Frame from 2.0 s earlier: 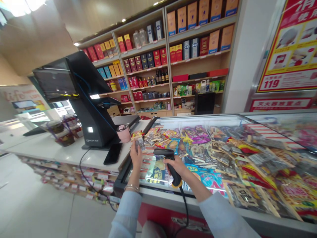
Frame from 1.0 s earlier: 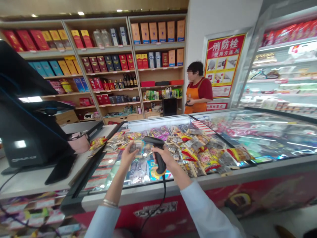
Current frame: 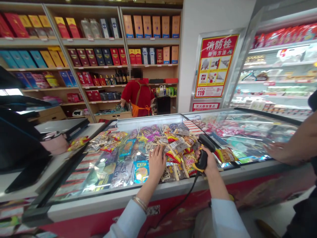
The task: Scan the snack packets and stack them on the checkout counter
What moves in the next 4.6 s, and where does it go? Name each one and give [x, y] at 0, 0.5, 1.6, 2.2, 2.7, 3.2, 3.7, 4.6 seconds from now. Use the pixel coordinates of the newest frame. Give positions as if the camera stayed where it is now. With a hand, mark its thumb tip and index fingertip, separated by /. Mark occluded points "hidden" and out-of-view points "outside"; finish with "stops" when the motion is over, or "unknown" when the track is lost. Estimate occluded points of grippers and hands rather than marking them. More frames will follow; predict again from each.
black and yellow barcode scanner: [204, 154] [203, 154] [123, 158] [111, 160] [111, 162] [111, 162] [117, 163] [120, 163]
small tan-edged snack packet: hidden hidden hidden [75, 154] [78, 152] [78, 152] [99, 171] [100, 158]
left hand: [164, 155]/[163, 146] [163, 154]/[162, 146] [80, 162]/[80, 153] [73, 165]/[72, 159] [79, 163]/[79, 157] [78, 162]/[76, 155] [98, 181]/[101, 170] [103, 161]/[99, 157]
right hand: [200, 146]/[202, 150] [199, 146]/[201, 149] [118, 150]/[121, 153] [106, 155]/[108, 158] [106, 156]/[107, 159] [107, 156]/[107, 160] [110, 156]/[113, 158] [115, 156]/[116, 160]

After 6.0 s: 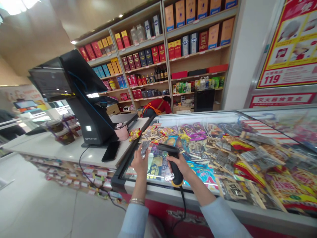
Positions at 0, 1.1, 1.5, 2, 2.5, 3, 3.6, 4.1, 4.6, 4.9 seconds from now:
black and yellow barcode scanner: [173, 165] [302, 172] outside outside outside outside outside outside outside outside
small tan-edged snack packet: [145, 148] [218, 155] [218, 154] [225, 158] stops
gray-backed snack packet: [261, 159] [261, 159] [261, 159] [291, 201] [284, 196] [289, 201] [288, 202] [282, 186] [282, 196] [289, 204]
left hand: [146, 149]/[140, 145] [222, 160]/[214, 145] [229, 165]/[226, 152] [278, 213]/[295, 199] [277, 205]/[291, 190] [281, 211]/[297, 193] [283, 212]/[291, 188] [276, 194]/[283, 173] [298, 217]/[302, 192] [304, 224]/[312, 199]
right hand: [166, 156]/[169, 162] [289, 156]/[290, 161] outside outside outside outside outside outside outside outside

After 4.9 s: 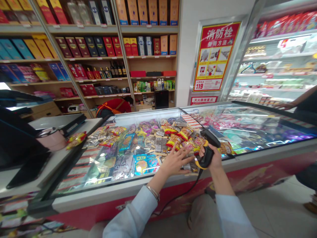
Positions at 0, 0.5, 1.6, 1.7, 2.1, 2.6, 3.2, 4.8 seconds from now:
black and yellow barcode scanner: [208, 150] [209, 152] [210, 156] [210, 155] [209, 154] [153, 142] [115, 151] [116, 151]
gray-backed snack packet: [189, 164] [187, 160] [189, 156] [189, 156] [188, 157] stops
left hand: [191, 172]/[195, 157] [191, 167]/[193, 152] [191, 164]/[193, 149] [191, 166]/[193, 151] [186, 159]/[186, 142] [100, 145]/[97, 133] [94, 144]/[92, 135] [88, 139]/[89, 138]
right hand: [208, 144]/[205, 146] [209, 146]/[206, 147] [211, 149]/[208, 150] [211, 149]/[208, 150] [210, 147]/[208, 149] [150, 135]/[150, 138] [109, 145]/[112, 148] [111, 144]/[113, 147]

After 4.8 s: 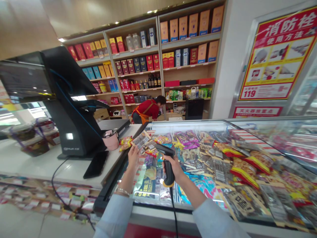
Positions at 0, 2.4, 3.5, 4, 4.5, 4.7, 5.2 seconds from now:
black and yellow barcode scanner: [168, 165] [166, 168] [293, 163] outside outside stops
tan-edged dark snack packet: [142, 141] [140, 140] hidden [217, 146] [218, 146] [217, 146] [215, 144]
right hand: [163, 156]/[163, 159] [161, 158]/[162, 163] [289, 151]/[287, 158] outside outside stops

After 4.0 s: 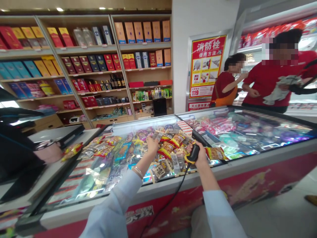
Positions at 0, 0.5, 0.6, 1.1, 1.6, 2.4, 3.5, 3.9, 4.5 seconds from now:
black and yellow barcode scanner: [195, 147] [195, 150] [195, 150] [195, 150] [196, 148] [127, 150] [108, 160] [104, 159] [102, 162]
left hand: [157, 139]/[153, 136] [156, 139]/[156, 136] [155, 140]/[155, 136] [154, 139]/[154, 136] [152, 138]/[154, 135] [84, 154]/[90, 148] unknown
right hand: [195, 139]/[195, 145] [195, 142]/[195, 147] [195, 142]/[195, 147] [195, 142]/[195, 147] [194, 140]/[194, 145] [124, 144]/[126, 147] [105, 153]/[107, 156] [100, 152]/[103, 156] [97, 155]/[99, 160]

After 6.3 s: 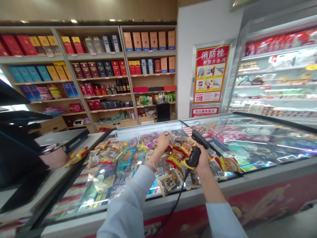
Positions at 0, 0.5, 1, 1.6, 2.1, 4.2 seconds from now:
black and yellow barcode scanner: [196, 151] [203, 156] [197, 153] [144, 152] [126, 163] [121, 165]
small clear brown snack packet: hidden hidden hidden hidden [96, 154] [104, 151]
left hand: [169, 136]/[168, 132] [170, 139]/[171, 139] [163, 137]/[164, 133] [113, 146]/[115, 141] [101, 153]/[100, 152] [104, 155]/[96, 145]
right hand: [195, 142]/[194, 147] [203, 148]/[202, 151] [197, 144]/[196, 149] [141, 145]/[144, 149] [123, 156]/[124, 159] [115, 159]/[118, 163]

